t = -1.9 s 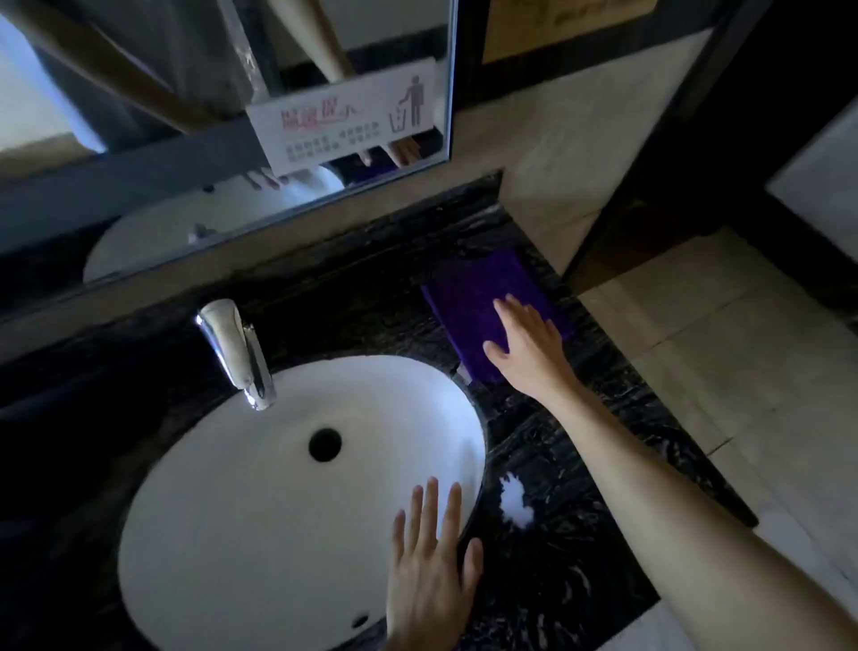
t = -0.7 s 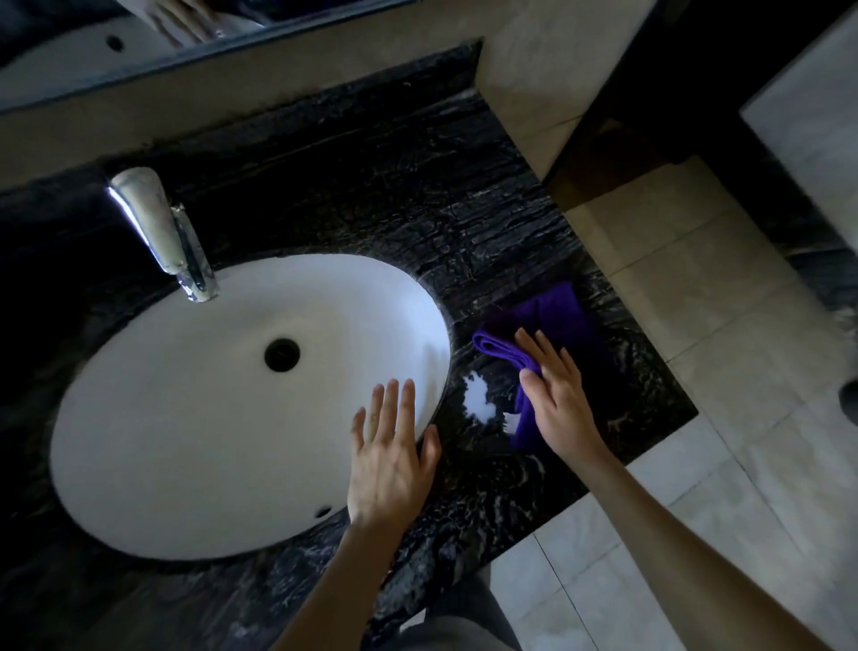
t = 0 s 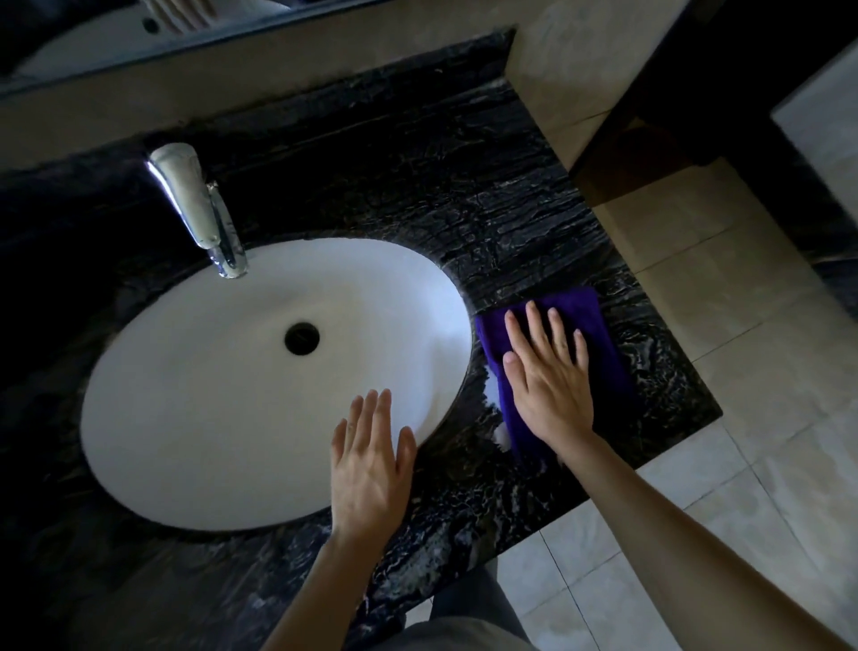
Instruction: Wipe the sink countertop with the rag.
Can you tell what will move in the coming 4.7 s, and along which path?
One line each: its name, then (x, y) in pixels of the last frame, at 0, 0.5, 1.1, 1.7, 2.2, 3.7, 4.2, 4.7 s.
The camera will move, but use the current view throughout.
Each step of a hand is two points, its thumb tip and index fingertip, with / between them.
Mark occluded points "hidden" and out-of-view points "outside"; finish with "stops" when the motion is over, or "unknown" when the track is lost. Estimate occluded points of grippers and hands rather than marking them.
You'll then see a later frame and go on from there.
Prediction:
purple rag: (555, 370) (531, 376) (516, 430) (548, 385) (448, 511) (169, 595) (72, 389) (171, 265)
left hand: (404, 427)/(382, 392) (365, 453)/(350, 421) (298, 488)/(288, 462) (315, 493)/(299, 465) (214, 526)/(195, 486) outside (48, 524)/(14, 488) (78, 415)/(45, 381)
right hand: (513, 356)/(515, 317) (486, 373)/(489, 332) (461, 431)/(469, 383) (496, 393)/(493, 346) (389, 530)/(390, 470) outside (11, 419)/(16, 372) (114, 267)/(127, 223)

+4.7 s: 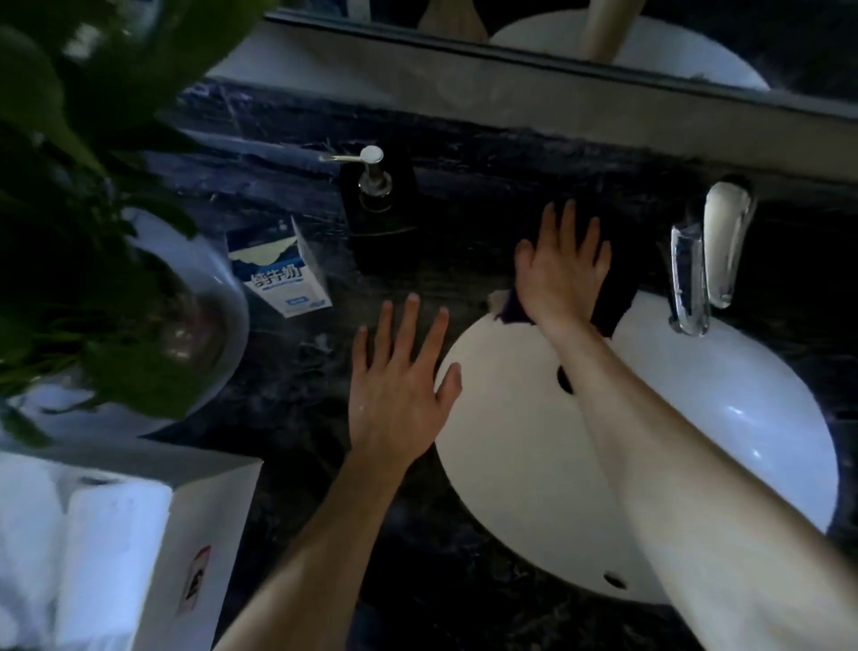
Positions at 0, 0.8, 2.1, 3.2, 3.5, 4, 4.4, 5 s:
purple rag: (568, 268) (541, 268) (736, 290) (779, 307) (775, 300) outside outside outside
left hand: (450, 364)/(432, 315) (444, 357)/(421, 306) (605, 268)/(592, 228) (603, 265)/(590, 227) (600, 267)/(591, 227) (656, 392)/(636, 354) (702, 570)/(671, 516) (734, 606)/(695, 549)
right hand: (528, 246)/(553, 211) (486, 269)/(489, 231) (697, 265)/(684, 230) (735, 269)/(732, 243) (733, 275)/(715, 245) (852, 442)/(856, 399) (738, 623)/(747, 569) (803, 630)/(831, 592)

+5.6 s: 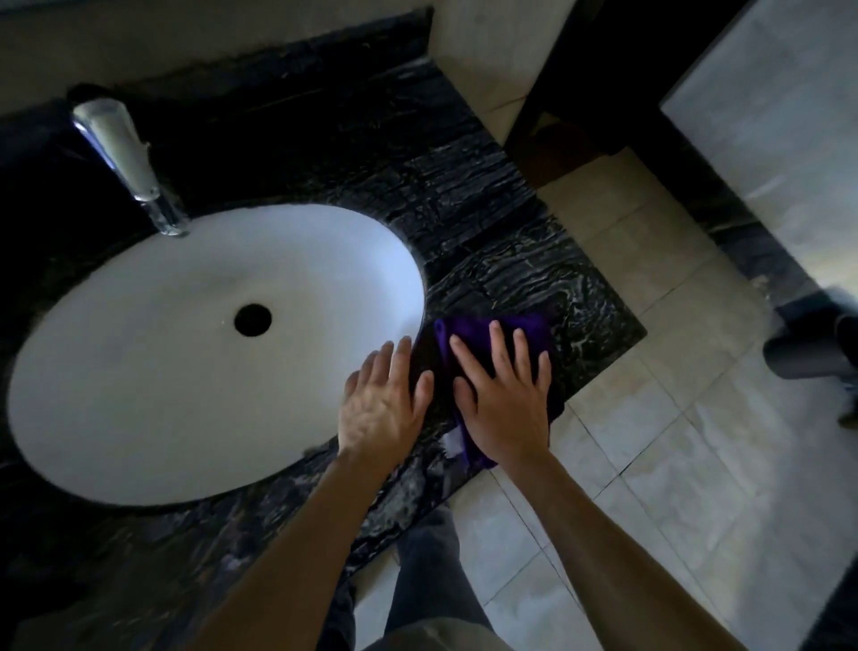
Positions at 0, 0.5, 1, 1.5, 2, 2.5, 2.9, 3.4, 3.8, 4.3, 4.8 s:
purple rag: (499, 384) (543, 272) (575, 301) (460, 229) (327, 167) (458, 129) (485, 237) (399, 127) (515, 284) (466, 231) (463, 239)
left hand: (427, 371)/(402, 336) (459, 327)/(414, 296) (456, 308)/(403, 280) (454, 267)/(397, 247) (447, 273)/(403, 258) (452, 272)/(413, 259) (453, 282)/(418, 277) (454, 281)/(416, 271) (454, 279)/(417, 269) (430, 275)/(412, 269) (147, 190)/(176, 203)
right hand: (461, 380)/(461, 342) (494, 273)/(493, 239) (530, 307)/(523, 274) (419, 261)/(399, 226) (277, 186)/(250, 158) (434, 132)/(427, 107) (444, 264)/(424, 228) (364, 149)/(346, 121) (474, 319)/(456, 277) (424, 257)/(411, 220) (428, 259)/(412, 226)

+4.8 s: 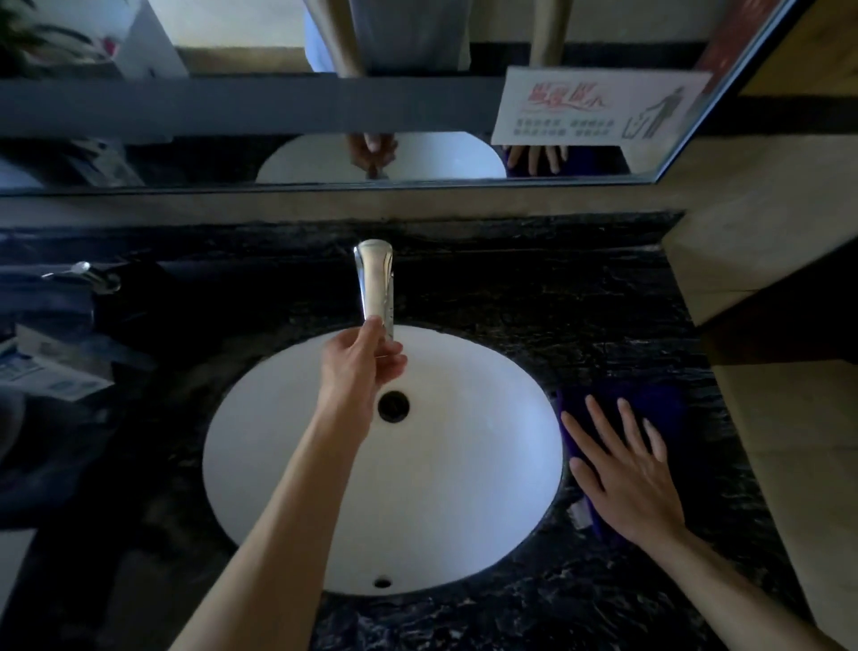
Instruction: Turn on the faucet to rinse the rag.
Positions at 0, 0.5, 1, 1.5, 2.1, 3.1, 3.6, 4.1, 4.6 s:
purple rag: (625, 456) (623, 453) (623, 456) (625, 456) (615, 453) (371, 409) (377, 383) (396, 383) (407, 382)
left hand: (375, 323)/(389, 337) (371, 311)/(392, 330) (372, 297)/(387, 315) (372, 288)/(387, 306) (356, 440)/(375, 445) (346, 390)/(355, 386) (345, 368)/(355, 357) (363, 377)/(343, 341) (374, 386)/(379, 365)
right hand: (577, 456)/(574, 411) (579, 454)/(575, 413) (581, 454)/(577, 414) (581, 456)/(574, 413) (566, 462)/(593, 426) (409, 368)/(396, 361) (414, 375)/(411, 372) (457, 380)/(442, 356) (449, 393)/(437, 357)

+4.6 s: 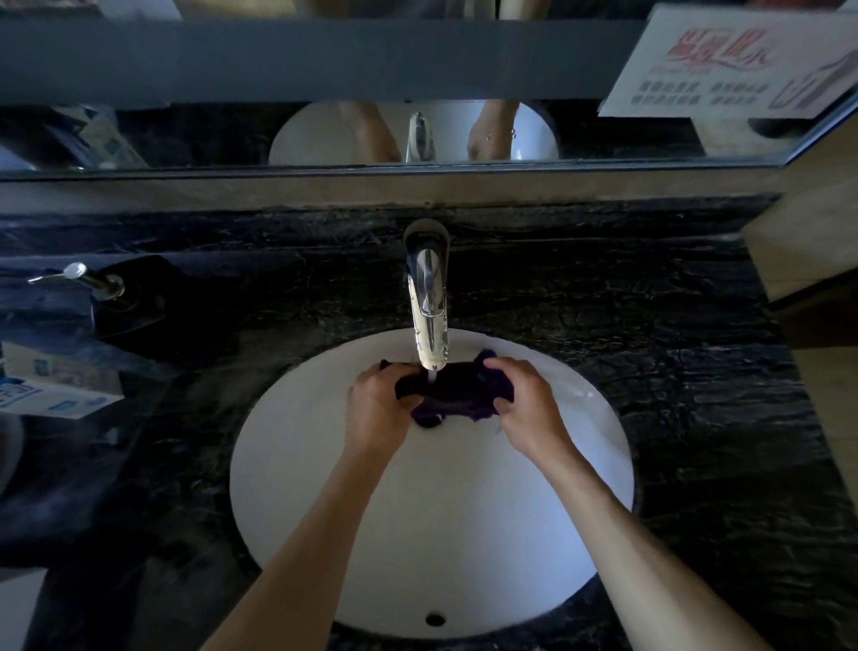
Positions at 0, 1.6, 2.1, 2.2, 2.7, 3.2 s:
purple rag: (453, 392) (383, 393) (428, 392) (425, 382) (423, 409) (384, 394)
left hand: (416, 396)/(421, 372) (341, 372)/(334, 363) (413, 358)/(423, 363) unknown
right hand: (501, 404)/(486, 363) (430, 374)/(419, 363) (425, 371)/(424, 360) (406, 374)/(410, 357) (417, 364)/(421, 375) (415, 376)/(409, 369)

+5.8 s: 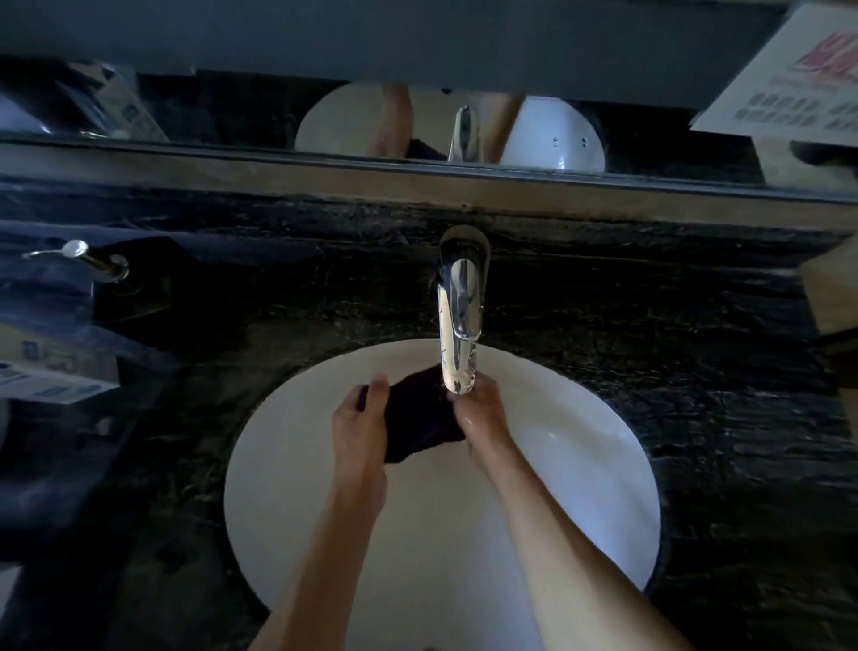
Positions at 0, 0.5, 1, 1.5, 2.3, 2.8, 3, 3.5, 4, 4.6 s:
purple rag: (418, 413) (448, 421) (497, 411) (408, 407) (484, 419) (435, 396) (434, 435) (431, 422) (494, 416) (407, 405)
left hand: (382, 377)/(398, 393) (398, 408)/(404, 400) (446, 392)/(457, 381) (369, 386)/(379, 378) (430, 387)/(443, 380) (448, 379)/(449, 397) (429, 398)/(449, 406) (388, 395)/(395, 398) (440, 387)/(453, 391) (354, 373)/(361, 369)
right hand: (439, 377)/(430, 388) (495, 380)/(476, 391) (551, 384)/(534, 383) (445, 390)/(432, 390) (538, 390)/(516, 387) (418, 384)/(434, 382) (430, 371)/(433, 387) (487, 371)/(470, 404) (537, 384)/(525, 390) (440, 382)/(435, 364)

